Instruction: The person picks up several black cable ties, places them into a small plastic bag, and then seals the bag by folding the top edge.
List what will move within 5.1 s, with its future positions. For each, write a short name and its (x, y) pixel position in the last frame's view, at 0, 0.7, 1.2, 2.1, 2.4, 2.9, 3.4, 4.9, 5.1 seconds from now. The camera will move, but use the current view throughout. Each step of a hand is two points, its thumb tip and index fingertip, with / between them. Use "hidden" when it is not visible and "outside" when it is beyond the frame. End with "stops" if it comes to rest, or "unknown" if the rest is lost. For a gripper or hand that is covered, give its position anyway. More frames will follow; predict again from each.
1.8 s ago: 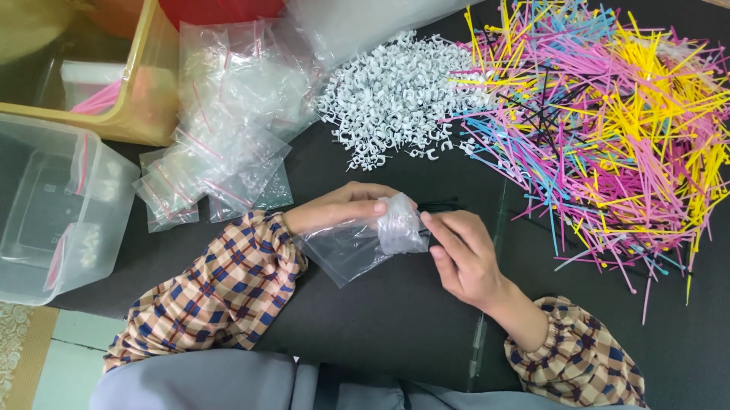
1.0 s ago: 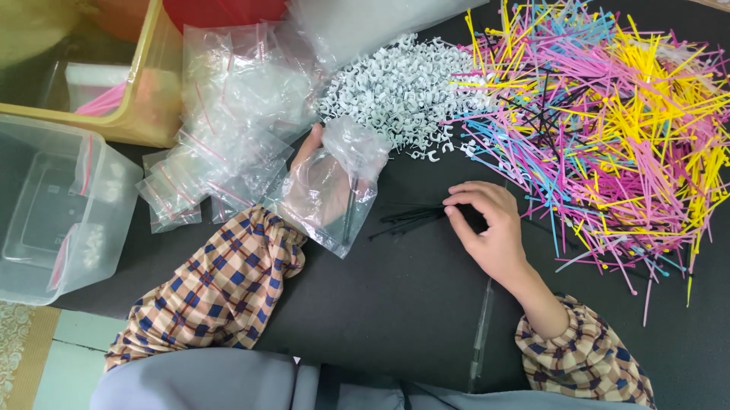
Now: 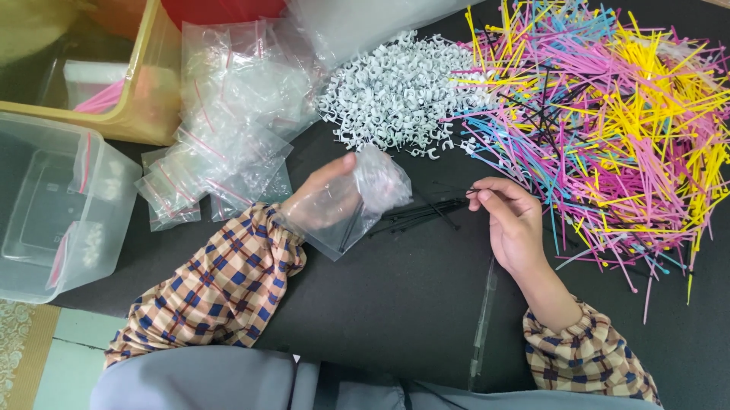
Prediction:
clear plastic bag: (351, 200) (360, 219) (362, 220) (340, 202) (348, 213) (365, 229) (360, 221) stops
bunch of black cable ties: (427, 208) (425, 208) (404, 217) (423, 208) (427, 211) (382, 229) (360, 243) (433, 210) (424, 210)
left hand: (358, 197)/(361, 167) (366, 188)/(404, 177) (370, 181)/(403, 182) (329, 144)/(380, 165) (356, 163)/(393, 184) (386, 203)/(408, 195) (374, 185)/(409, 192) (362, 174)/(397, 177) (367, 173)/(400, 180)
right hand: (483, 192)/(475, 185) (461, 207)/(452, 201) (437, 228)/(437, 189) (451, 202)/(448, 202) (462, 204)/(460, 200) (443, 227)/(423, 219) (433, 263)/(429, 204) (472, 201)/(466, 199) (467, 206)/(461, 202)

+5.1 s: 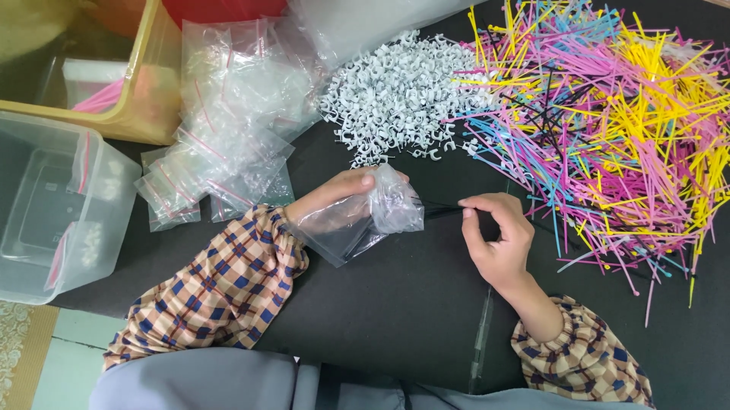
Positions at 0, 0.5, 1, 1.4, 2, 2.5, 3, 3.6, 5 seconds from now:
clear plastic bag: (363, 215) (372, 234) (370, 232) (372, 238) (356, 215) (341, 192) (350, 203) (366, 221) (385, 252)
bunch of black cable ties: (427, 210) (377, 239) (365, 248) (371, 249) (357, 238) (423, 216) (435, 208) (434, 211) (385, 267)
left hand: (370, 172)/(403, 179) (395, 210)/(418, 202) (387, 204)/(416, 202) (391, 214)/(417, 207) (368, 168)/(410, 178) (343, 132)/(366, 141) (358, 150)/(399, 158) (374, 202)/(401, 183) (403, 216)/(414, 224)
right hand: (470, 206)/(464, 202) (447, 230)/(428, 215) (459, 245)/(461, 189) (428, 230)/(433, 217) (447, 225)/(437, 208) (437, 215)/(433, 212) (465, 205)/(457, 202) (471, 207)/(465, 202) (475, 224)/(454, 235)

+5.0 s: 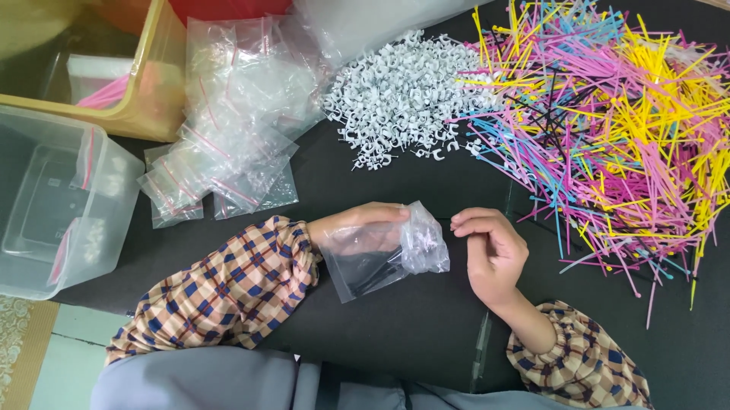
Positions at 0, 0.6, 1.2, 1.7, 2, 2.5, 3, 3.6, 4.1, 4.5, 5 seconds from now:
clear plastic bag: (386, 251) (383, 247) (354, 197) (371, 217) (375, 224) (389, 253) (386, 244) (386, 242) (423, 223) (425, 238) (418, 249)
bunch of black cable ties: (386, 266) (378, 271) (366, 223) (368, 238) (370, 245) (383, 271) (382, 267) (383, 261) (418, 243) (425, 254) (419, 263)
left hand: (404, 215)/(415, 223) (412, 203)/(421, 213) (369, 172)/(401, 171) (401, 159)/(403, 185) (395, 181)/(398, 197) (416, 219)/(428, 231) (407, 207)/(411, 218) (406, 179)/(421, 214) (382, 224)/(428, 202) (395, 240)/(433, 216) (420, 252)/(433, 233)
right hand: (476, 223)/(455, 234) (470, 234)/(456, 192) (434, 218)/(435, 215) (455, 216)/(447, 212) (471, 217)/(455, 214) (454, 249)/(451, 239) (474, 275)/(454, 205) (437, 234)/(430, 223) (476, 208)/(478, 177) (479, 222)/(464, 219) (457, 231)/(449, 226)

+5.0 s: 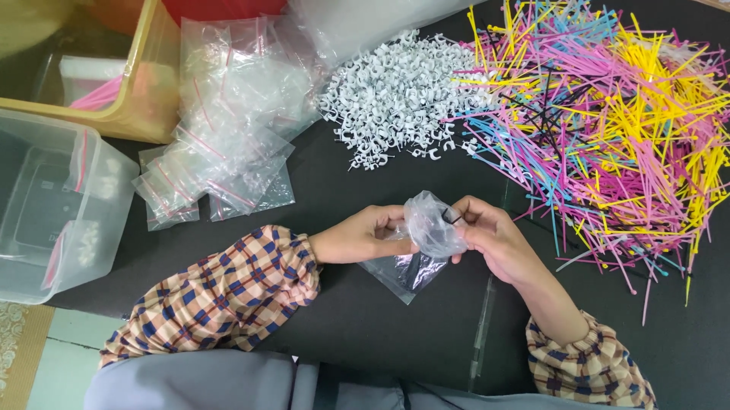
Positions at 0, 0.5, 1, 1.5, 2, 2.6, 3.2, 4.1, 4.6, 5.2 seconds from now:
clear plastic bag: (415, 247) (415, 245) (409, 248) (409, 252) (404, 256) (404, 252) (402, 258) (395, 263) (407, 249) (403, 253)
bunch of black cable ties: (416, 262) (418, 262) (414, 262) (411, 267) (403, 275) (403, 273) (396, 273) (392, 279) (401, 265) (401, 262)
left hand: (416, 250)/(430, 232) (414, 243)/(430, 223) (404, 239)/(423, 224) (405, 244)/(420, 234) (408, 243)/(416, 239) (415, 244)/(422, 235) (414, 236)/(422, 223) (411, 240)/(423, 228) (410, 237)/(416, 217) (410, 240)/(415, 222)
right hand: (453, 229)/(445, 225) (448, 221)/(429, 207) (448, 222)/(422, 208) (438, 228)/(415, 211) (432, 231)/(422, 220) (424, 214)/(417, 217) (435, 236)/(415, 227) (419, 241)/(413, 232) (435, 228)/(430, 229) (424, 229)/(425, 234)

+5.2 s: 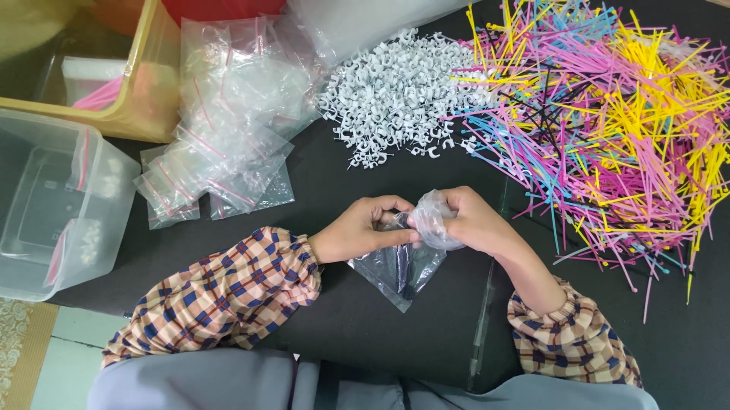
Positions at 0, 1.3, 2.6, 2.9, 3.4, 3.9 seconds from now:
clear plastic bag: (405, 251) (401, 229) (406, 219) (408, 222) (409, 234) (409, 227)
bunch of black cable ties: (403, 260) (380, 241) (381, 248) (365, 253) (361, 271) hidden
left hand: (411, 237)/(417, 219) (391, 217)/(398, 213) (390, 217)/(398, 214) (387, 217)/(397, 217) (407, 236)/(406, 190) (414, 252)/(425, 205)
right hand: (426, 227)/(427, 231) (463, 176)/(447, 175) (459, 206)/(458, 203) (525, 211)/(515, 213) (479, 220)/(473, 206) (492, 215)/(498, 176)

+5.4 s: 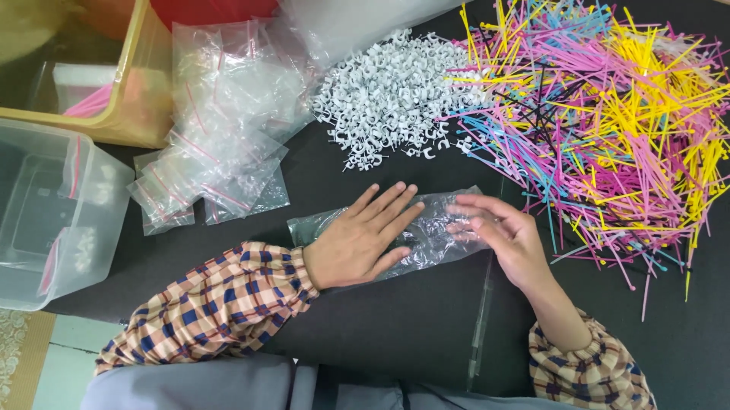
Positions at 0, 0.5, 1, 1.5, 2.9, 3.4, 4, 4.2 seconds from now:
left hand: (407, 250)/(420, 203) (408, 262)/(419, 207) (408, 263)/(413, 204) (405, 257)/(404, 198) (396, 265)/(404, 207) (396, 262)/(402, 206) (401, 269)/(406, 200) (404, 266)/(382, 189)
right hand: (474, 220)/(458, 198) (470, 227)/(464, 182) (480, 215)/(478, 174) (492, 208)/(495, 175) (477, 227)/(467, 218) (490, 217)/(481, 217) (417, 250)/(422, 209) (376, 289)/(388, 214)

